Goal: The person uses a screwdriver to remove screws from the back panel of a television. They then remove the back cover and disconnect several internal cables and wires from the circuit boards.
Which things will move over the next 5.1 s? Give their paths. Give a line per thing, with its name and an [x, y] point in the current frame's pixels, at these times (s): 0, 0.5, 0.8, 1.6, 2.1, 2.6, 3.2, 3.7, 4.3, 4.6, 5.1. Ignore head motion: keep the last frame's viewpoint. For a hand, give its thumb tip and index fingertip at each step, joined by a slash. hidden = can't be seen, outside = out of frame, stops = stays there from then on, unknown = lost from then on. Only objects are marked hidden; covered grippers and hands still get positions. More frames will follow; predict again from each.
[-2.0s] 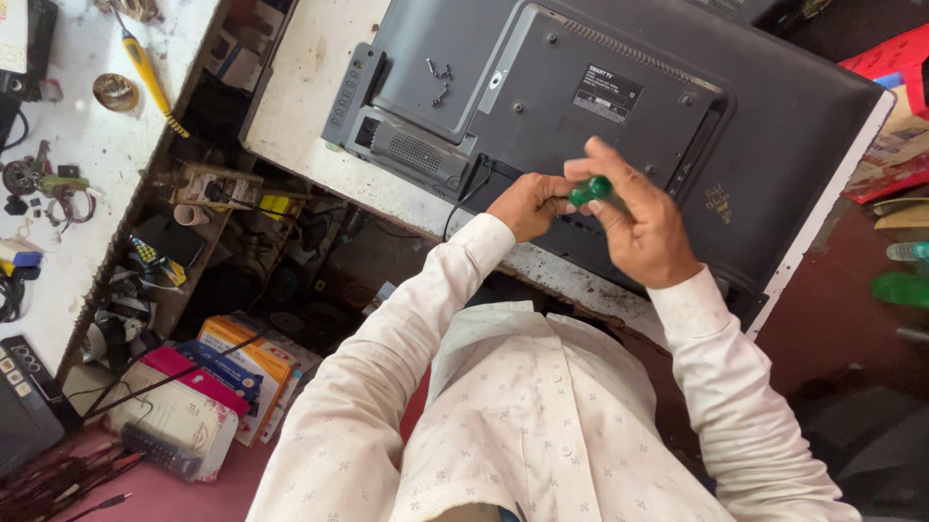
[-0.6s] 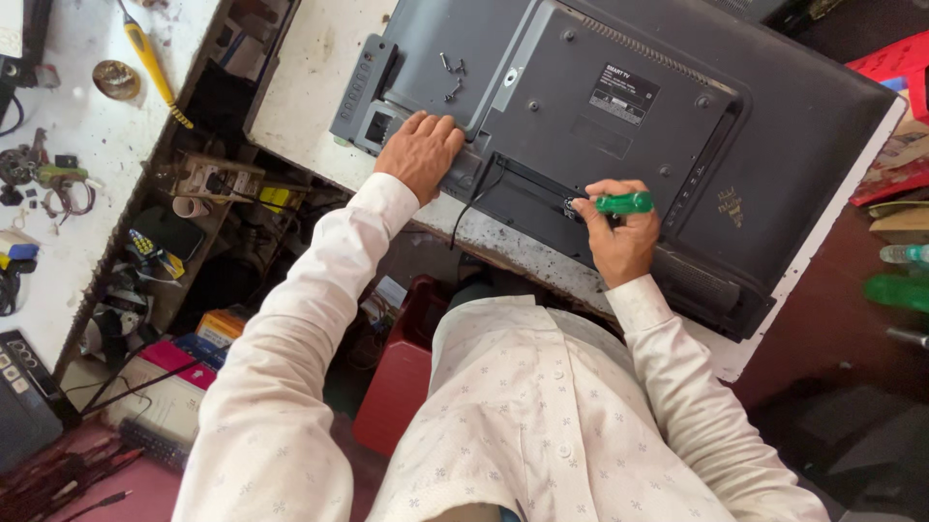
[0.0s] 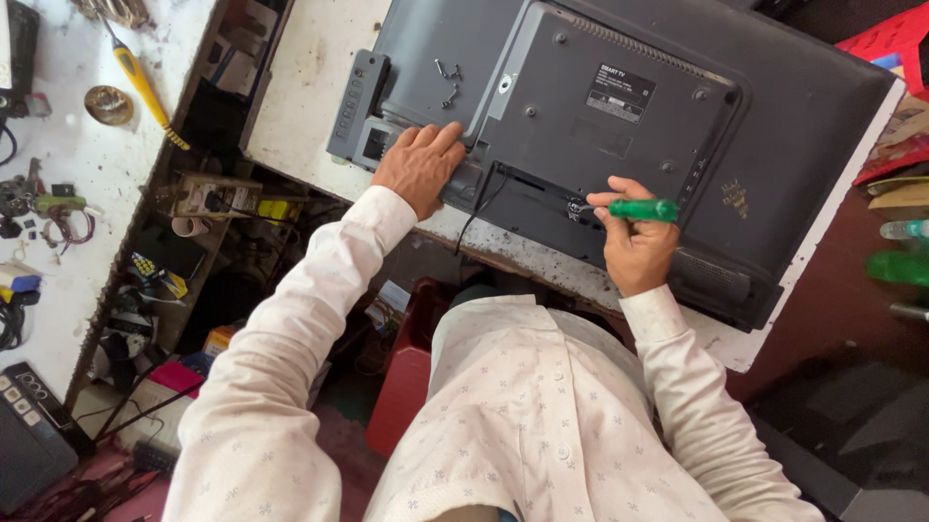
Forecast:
green-handled screwdriver: [630, 210] [679, 227] [682, 247] [581, 259] [590, 253] [592, 253] [579, 229] [572, 231] [572, 234] [522, 121] [512, 53]
black plastic TV back cover: [581, 148] [581, 148] [581, 148] [581, 148] [586, 150] [586, 148] [587, 151] [586, 151] [579, 150] [590, 117] [553, 129]
left hand: [439, 205]/[460, 141] [564, 223]/[563, 201] [567, 230]/[559, 200] [535, 245]/[523, 239] [505, 229]/[541, 228] [541, 228]/[547, 222] [547, 228]/[541, 225] [554, 236]/[555, 229] [558, 227]/[558, 226] [566, 231]/[571, 230] [536, 244]/[543, 253]
right hand: [601, 205]/[610, 183] [637, 215]/[647, 206] [639, 237]/[645, 228] [584, 264]/[587, 214] [582, 262]/[596, 215] [580, 263]/[600, 228] [574, 224]/[579, 210] [576, 219]/[586, 218] [569, 221]/[582, 218] [516, 127]/[527, 120] [494, 74]/[506, 74]

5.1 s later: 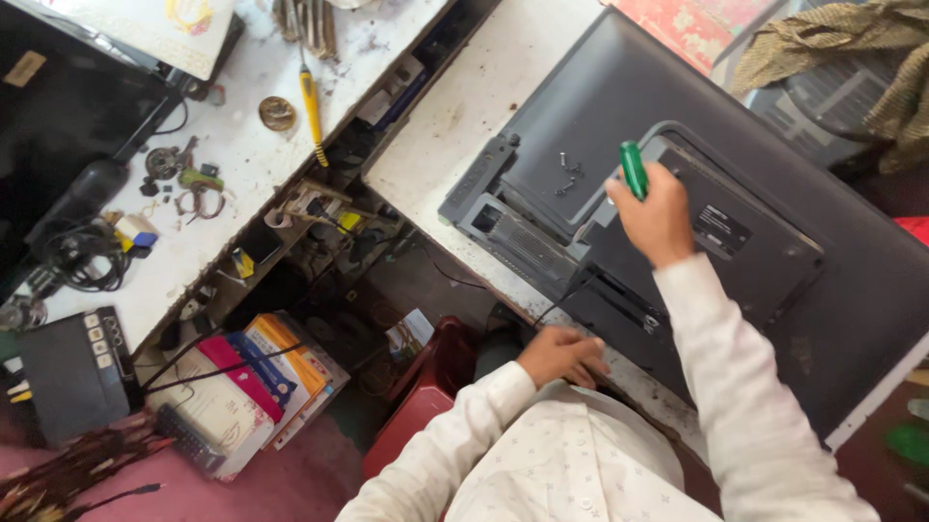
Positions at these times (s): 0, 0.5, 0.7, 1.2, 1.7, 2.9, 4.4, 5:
green-handled screwdriver: [636, 177] [457, 197] [442, 155] [464, 147] stops
black plastic TV back cover: [688, 254] [688, 254] [688, 254] [673, 274] [674, 273] [587, 419] [570, 425] [557, 423]
left hand: [594, 337]/[597, 345] [435, 234]/[442, 227] [427, 177]/[430, 173] [483, 194]/[430, 176] [536, 229]/[498, 237] [470, 268]/[491, 269] [468, 273]/[489, 270] [467, 277]/[469, 291]
right hand: [610, 185]/[619, 187] [503, 245]/[512, 223] [559, 276]/[563, 266] [652, 395]/[696, 355] [704, 423]/[744, 381] [677, 463]/[696, 449] [551, 339]/[545, 325] [566, 297]/[573, 284]

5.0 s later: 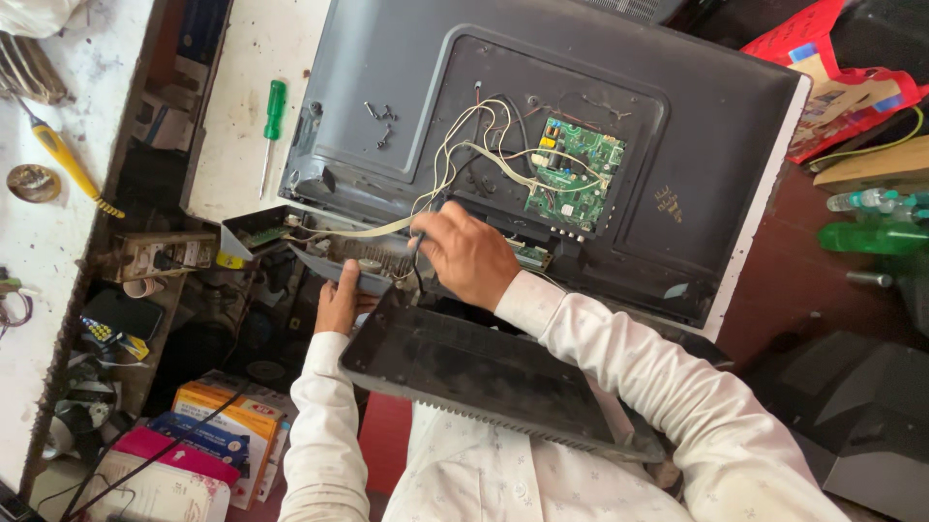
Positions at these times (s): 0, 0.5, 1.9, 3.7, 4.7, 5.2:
black power cord: [417, 249] [411, 240] [496, 139] [544, 263] [718, 318] [774, 252]
left hand: [350, 262]/[366, 273] [354, 276]/[353, 278] [440, 262]/[465, 270] [169, 247]/[178, 233] [265, 281]/[263, 284] [510, 361]/[565, 287]
right hand: [420, 244]/[422, 229] [419, 227]/[416, 218] [624, 149]/[547, 133] [491, 284]/[485, 284] [852, 262]/[841, 289] outside

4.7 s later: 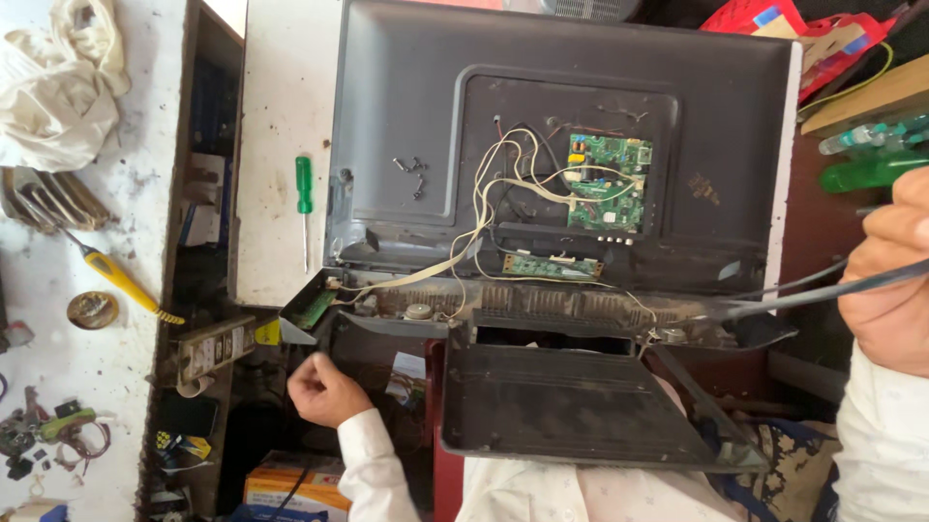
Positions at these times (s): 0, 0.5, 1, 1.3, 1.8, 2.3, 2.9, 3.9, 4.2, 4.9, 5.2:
black power cord: [827, 293] [870, 215] [537, 112] [858, 120] [866, 78] [698, 131] [729, 131] stops
flat beige ribbon cable: [472, 244] [472, 244] [472, 244] [472, 244] [472, 244] [472, 244] [472, 244] [478, 242] [480, 221] [482, 228] [487, 222]
left hand: [321, 351]/[318, 355] [630, 384]/[665, 296] [569, 111]/[597, 122] [786, 15]/[817, 14] [470, 309]/[453, 310] [533, 457]/[471, 410] [507, 468]/[473, 433] [460, 380]/[456, 419] [461, 379]/[455, 416] [519, 281]/[546, 236] [559, 258]/[570, 218]

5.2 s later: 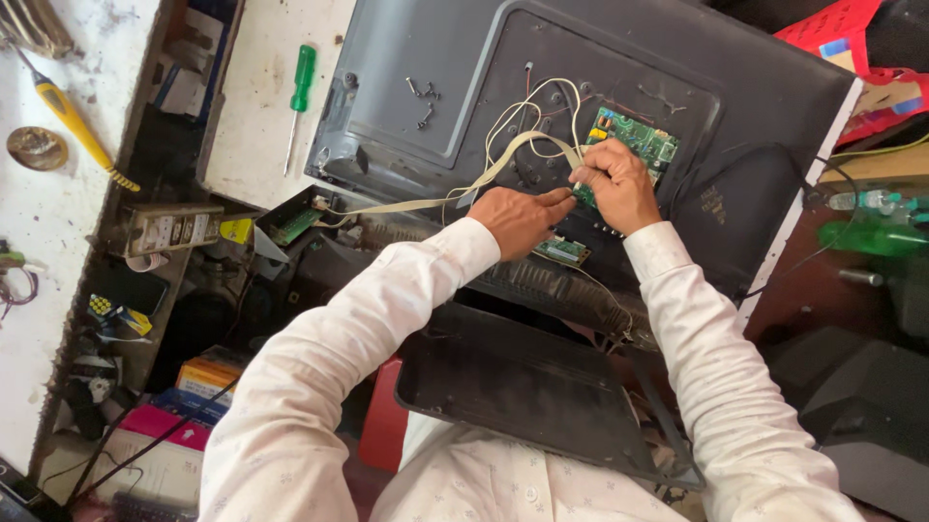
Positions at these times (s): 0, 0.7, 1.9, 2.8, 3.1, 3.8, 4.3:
flat beige ribbon cable: [486, 177] [492, 171] [543, 158] [476, 176] [466, 182] [321, 133] [293, 125]
thin white speaker wire: [520, 104] [520, 104] [520, 104] [520, 104] [520, 104] [506, 130] [525, 124]
left hand: [547, 234]/[571, 198] [537, 216]/[572, 198] [549, 206]/[554, 172] [428, 186]/[424, 181] [432, 230]/[416, 199] [397, 207]/[402, 203] [384, 183]/[392, 183]
right hand: [575, 174]/[579, 172] [579, 171]/[578, 174] [572, 203]/[580, 181] [611, 199]/[613, 189] [553, 161]/[561, 135] [573, 99]/[575, 92] [691, 173]/[694, 163]

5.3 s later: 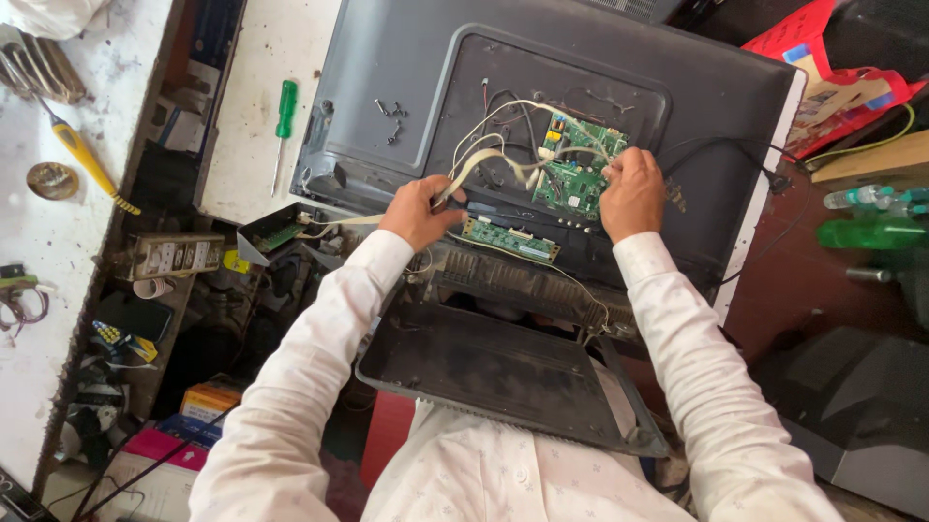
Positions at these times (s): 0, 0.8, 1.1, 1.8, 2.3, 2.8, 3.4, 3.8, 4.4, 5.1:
black plastic TV back cover: [496, 355] [496, 355] [496, 355] [496, 355] [484, 341] [514, 372] outside outside outside outside
flat beige ribbon cable: [457, 177] [437, 160] [460, 153] [245, 185] [384, 344] [381, 344] [734, 417] outside hidden hidden
thin white speaker wire: [493, 116] [502, 112] [514, 114] [452, 142] [378, 280] [440, 286] [805, 476] hidden hidden hidden
left hand: [464, 216]/[456, 200] [462, 193]/[445, 183] [470, 185]/[450, 186] [328, 172]/[317, 142] [383, 333]/[399, 329] [380, 333]/[402, 368] outside/[835, 488] [850, 472]/[867, 422] [635, 383]/[659, 375] [591, 345]/[611, 335]
right hand: [609, 167]/[617, 169] [616, 163]/[627, 165] [619, 162]/[631, 166] [567, 179]/[566, 178] [504, 385]/[472, 360] [524, 471]/[498, 418] outside outside outside outside

